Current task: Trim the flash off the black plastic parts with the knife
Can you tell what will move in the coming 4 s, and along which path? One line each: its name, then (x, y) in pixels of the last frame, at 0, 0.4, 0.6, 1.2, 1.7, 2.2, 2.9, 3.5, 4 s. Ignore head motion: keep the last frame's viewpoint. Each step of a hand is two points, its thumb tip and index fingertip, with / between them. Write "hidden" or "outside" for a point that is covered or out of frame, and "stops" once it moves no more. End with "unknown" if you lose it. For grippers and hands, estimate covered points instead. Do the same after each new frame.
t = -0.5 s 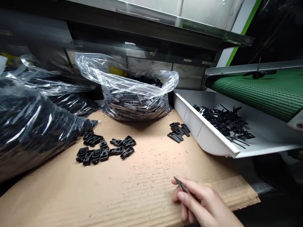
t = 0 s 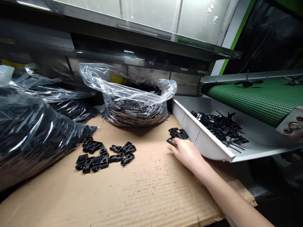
small trimming knife: (172, 143) (172, 154) (172, 187) (162, 197) (163, 197) (161, 195) (182, 197) (177, 204) (176, 203)
flat tapered black plastic part: (167, 152) (161, 160) (156, 189) (152, 195) (152, 194) (153, 194) (155, 201) (157, 203) (156, 204)
right hand: (172, 146)/(173, 148) (166, 163)/(168, 167) (158, 194)/(161, 194) (169, 200)/(162, 207) (169, 200)/(165, 214) (167, 196)/(163, 210) (172, 197)/(166, 195) (166, 204)/(155, 201) (163, 207)/(159, 211)

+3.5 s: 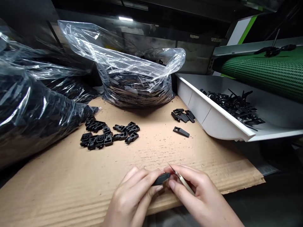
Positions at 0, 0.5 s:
right hand: (170, 179)/(160, 176) (167, 181)/(163, 184)

